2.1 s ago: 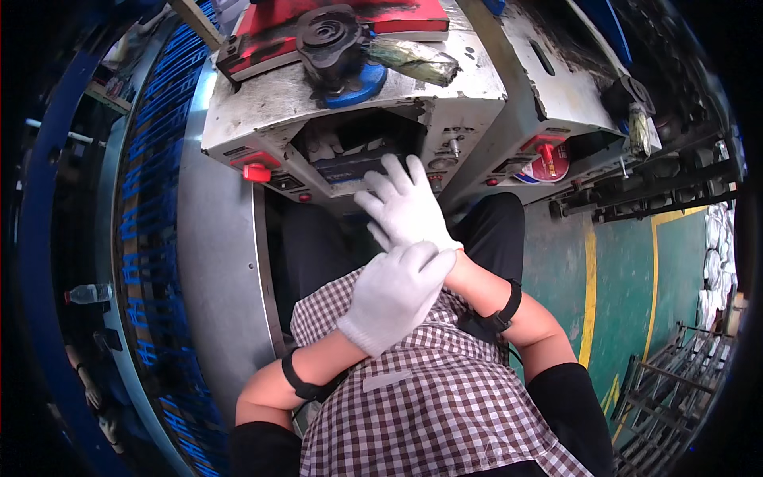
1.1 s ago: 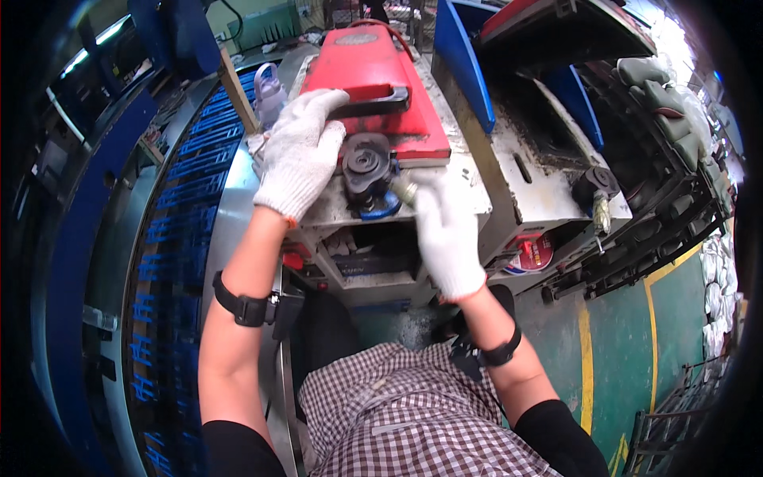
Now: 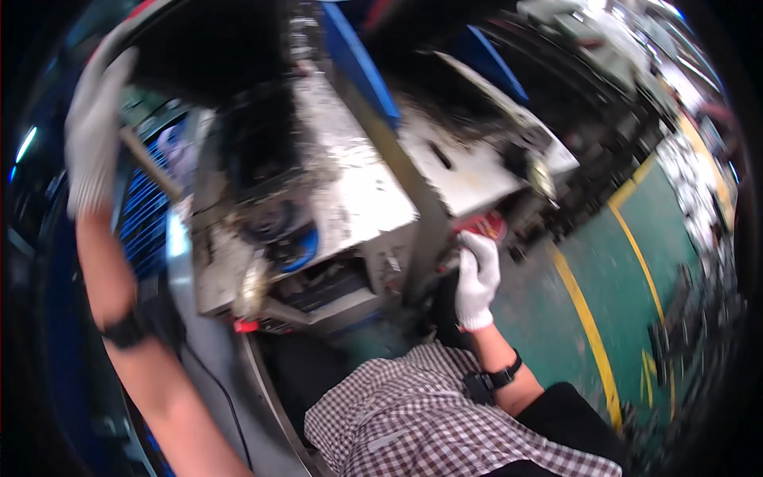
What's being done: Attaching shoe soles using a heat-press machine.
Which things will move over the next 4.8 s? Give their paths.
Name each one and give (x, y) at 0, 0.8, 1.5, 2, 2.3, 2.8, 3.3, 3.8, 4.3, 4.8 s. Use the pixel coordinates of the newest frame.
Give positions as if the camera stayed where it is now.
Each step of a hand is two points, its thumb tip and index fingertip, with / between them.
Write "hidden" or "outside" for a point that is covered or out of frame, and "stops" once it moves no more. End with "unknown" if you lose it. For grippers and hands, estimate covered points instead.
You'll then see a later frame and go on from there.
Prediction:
red press lid with black handle: (197, 42) (182, 52) (182, 52) (182, 52) (182, 52) (182, 52) (182, 52) (182, 52) (185, 40) (206, 42)
black leather shoe: hidden hidden hidden outside outside (195, 450) (197, 279) (250, 134) (238, 133) (218, 144)
left hand: (121, 60)/(126, 39) (243, 330)/(238, 328) (262, 345)/(255, 346) outside outside outside/(195, 448) (191, 345)/(203, 286) (76, 225)/(74, 200) unknown
right hand: (463, 253)/(464, 238) (455, 242)/(465, 237) (472, 225)/(456, 234) (425, 269)/(422, 275) (400, 282)/(395, 288) (334, 346)/(320, 340) (216, 321)/(219, 209) (227, 123)/(255, 99) (221, 150)/(240, 112) (331, 301)/(318, 289)

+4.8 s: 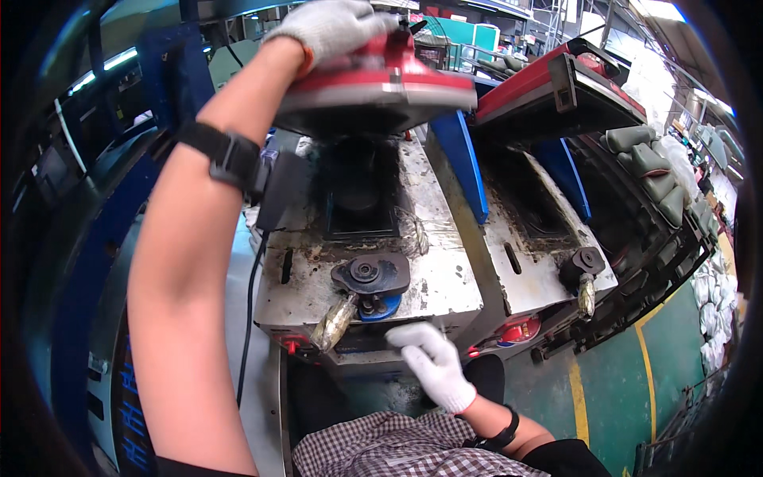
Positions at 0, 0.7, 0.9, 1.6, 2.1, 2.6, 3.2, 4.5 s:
red press lid with black handle: (364, 83) (376, 176) stops
cam lock lever with taped handle: (348, 304) (361, 301) (381, 303) (409, 278) (401, 276) (410, 279) (414, 284) (414, 284)
left hand: (366, 56)/(370, 20) (417, 225)/(390, 227) (417, 226)/(390, 224) (412, 225)/(387, 227) (415, 216)/(392, 225) (415, 217)/(392, 224) (409, 226)/(383, 232) (287, 142)/(290, 76)
right hand: (403, 351)/(394, 337) (352, 325)/(307, 316) (391, 333)/(348, 326) (398, 275)/(412, 255) (392, 283)/(411, 278) (417, 285)/(426, 266) (388, 445)/(390, 451) (417, 415)/(416, 410)

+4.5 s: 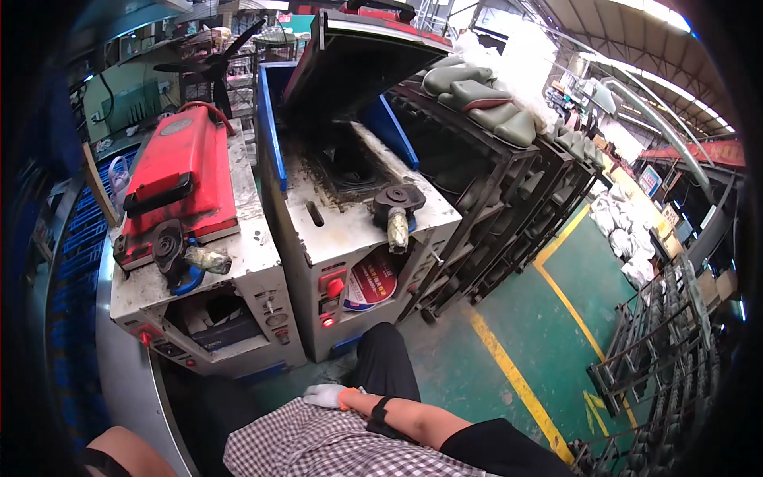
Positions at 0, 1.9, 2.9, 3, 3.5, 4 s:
left hand: (49, 156)/(61, 116) (184, 186)/(171, 192) (201, 189)/(186, 208) stops

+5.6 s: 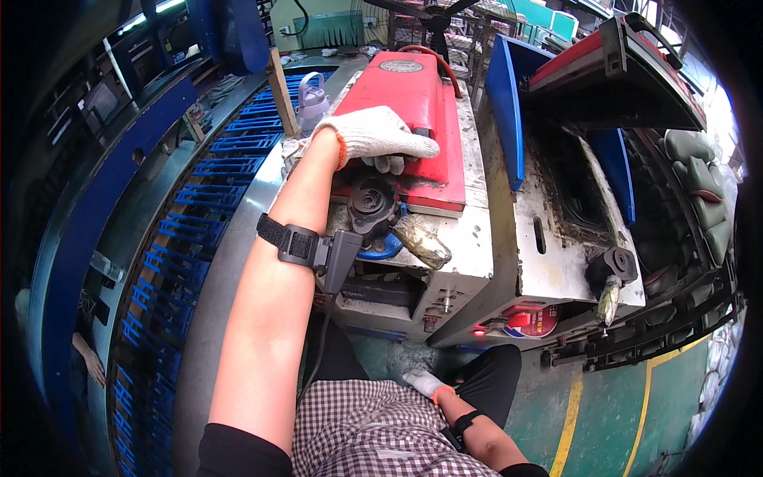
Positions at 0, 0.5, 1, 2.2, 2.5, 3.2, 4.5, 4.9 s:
left hand: (434, 152)/(404, 162) (434, 129)/(406, 157) stops

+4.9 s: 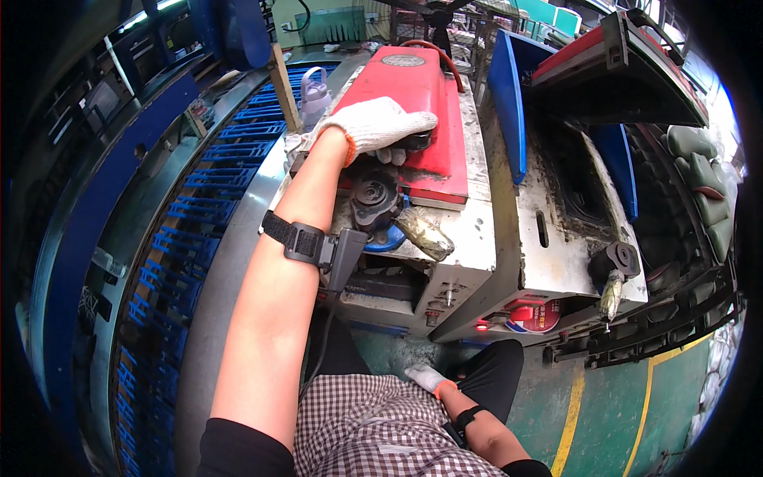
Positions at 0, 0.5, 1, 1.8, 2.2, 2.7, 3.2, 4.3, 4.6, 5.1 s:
left hand: (438, 119)/(413, 148) (441, 120)/(419, 148) (439, 122)/(419, 145) (438, 120)/(419, 147) (438, 120)/(418, 148) (437, 119)/(419, 146) (403, 110)/(383, 139) stops

